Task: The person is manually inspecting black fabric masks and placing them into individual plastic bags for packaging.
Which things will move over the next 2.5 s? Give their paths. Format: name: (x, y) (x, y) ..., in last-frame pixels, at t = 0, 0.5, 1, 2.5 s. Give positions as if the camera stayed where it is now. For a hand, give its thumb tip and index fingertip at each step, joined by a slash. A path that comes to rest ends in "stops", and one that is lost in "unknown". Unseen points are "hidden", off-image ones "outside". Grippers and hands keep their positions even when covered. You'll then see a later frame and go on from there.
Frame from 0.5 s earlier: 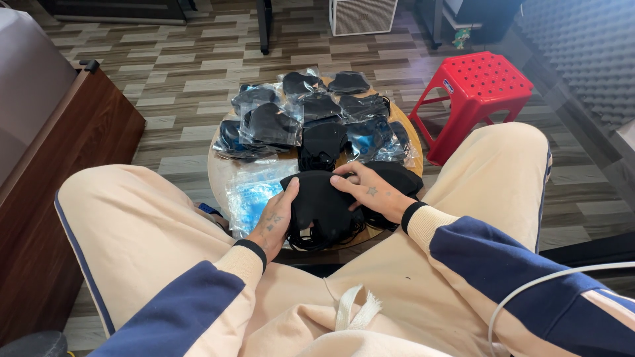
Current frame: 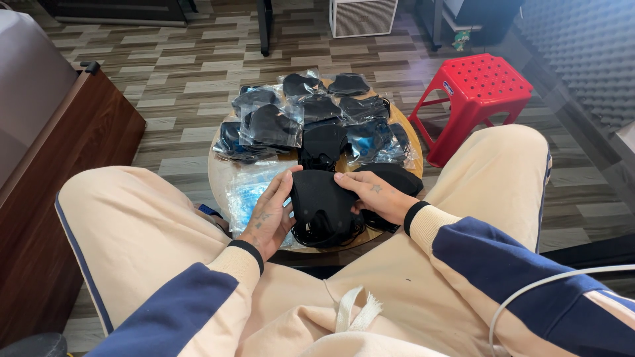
black fabric mask: (320, 200) (320, 200) (322, 201) (341, 188)
left hand: (288, 174)/(301, 167) (287, 171)/(303, 166) (316, 187)/(308, 188) (269, 207)/(252, 206)
right hand: (336, 176)/(331, 193) (335, 174)/(333, 192) (332, 176)/(331, 188) (338, 171)/(347, 164)

